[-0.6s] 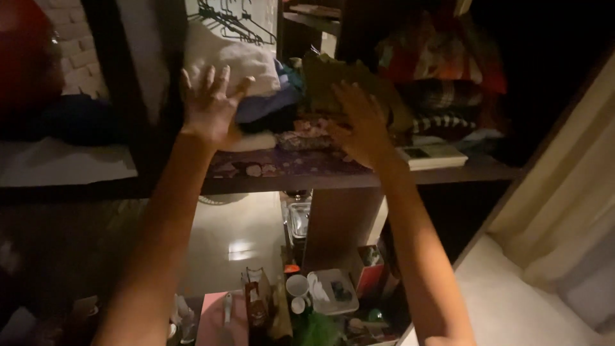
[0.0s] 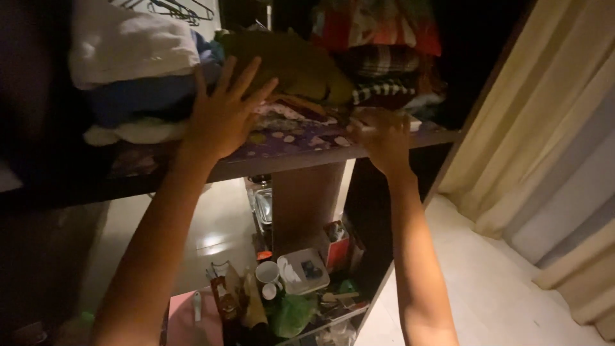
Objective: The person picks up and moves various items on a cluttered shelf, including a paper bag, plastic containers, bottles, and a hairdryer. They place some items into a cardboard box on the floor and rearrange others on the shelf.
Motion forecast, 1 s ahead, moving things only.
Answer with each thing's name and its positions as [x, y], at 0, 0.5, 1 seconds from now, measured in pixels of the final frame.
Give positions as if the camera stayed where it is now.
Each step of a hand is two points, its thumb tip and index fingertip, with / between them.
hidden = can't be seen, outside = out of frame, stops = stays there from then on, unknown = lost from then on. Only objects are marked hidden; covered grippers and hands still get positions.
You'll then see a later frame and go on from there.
left hand: [258, 119]/[277, 78] [313, 144]/[307, 112] outside/[397, 313]
right hand: [352, 128]/[354, 118] [381, 165]/[388, 139] outside

